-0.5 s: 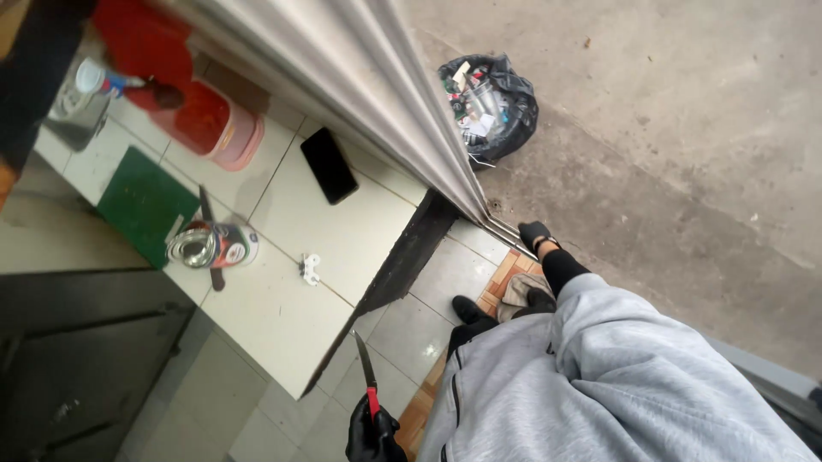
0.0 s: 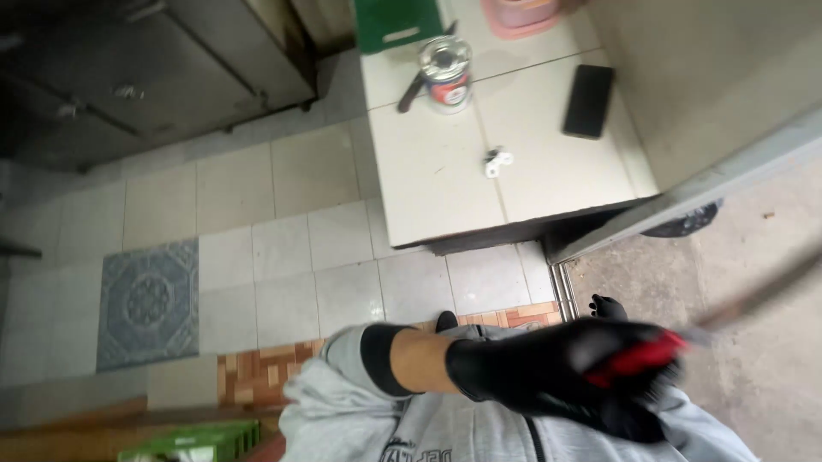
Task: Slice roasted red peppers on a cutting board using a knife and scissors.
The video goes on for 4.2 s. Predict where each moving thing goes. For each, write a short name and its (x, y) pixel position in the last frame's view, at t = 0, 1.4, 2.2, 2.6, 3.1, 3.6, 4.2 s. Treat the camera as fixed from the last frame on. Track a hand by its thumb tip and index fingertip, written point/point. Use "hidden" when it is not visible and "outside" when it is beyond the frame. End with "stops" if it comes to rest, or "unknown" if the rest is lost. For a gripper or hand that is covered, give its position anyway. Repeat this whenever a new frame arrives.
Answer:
red-handled knife: (687, 338) (361, 80) outside outside outside outside outside
left hand: (642, 433)/(625, 398) (286, 182)/(340, 144) outside outside outside outside outside
right hand: (588, 295)/(586, 303) (369, 53)/(382, 52) (295, 18)/outside outside outside (444, 25)/(450, 24) (444, 29)/(447, 28)

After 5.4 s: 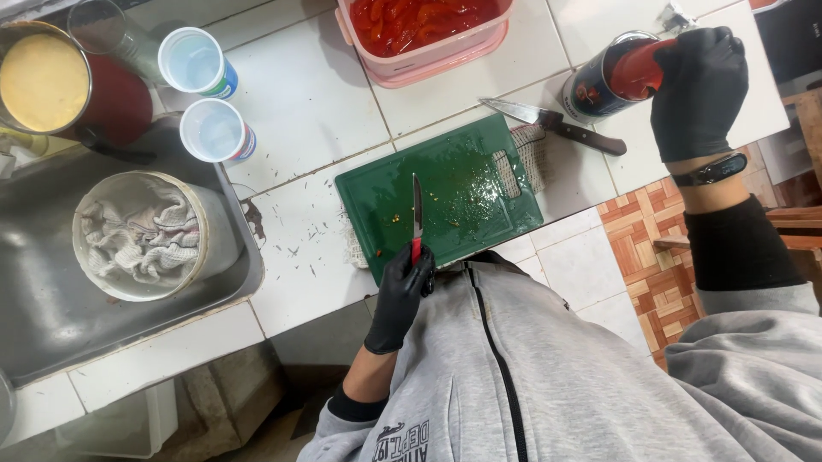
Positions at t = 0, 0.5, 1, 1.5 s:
red-handled knife: (417, 232) (416, 234) (388, 227) (362, 232)
whole roasted red pepper: (641, 69) (640, 68) (521, 135) (441, 188)
left hand: (429, 256)/(432, 257) (428, 260)/(432, 259) (405, 251)/(408, 250) (382, 253)/(387, 250)
right hand: (677, 60)/(681, 64) (679, 53)/(684, 66) (547, 113)/(547, 119) (462, 169)/(452, 169)

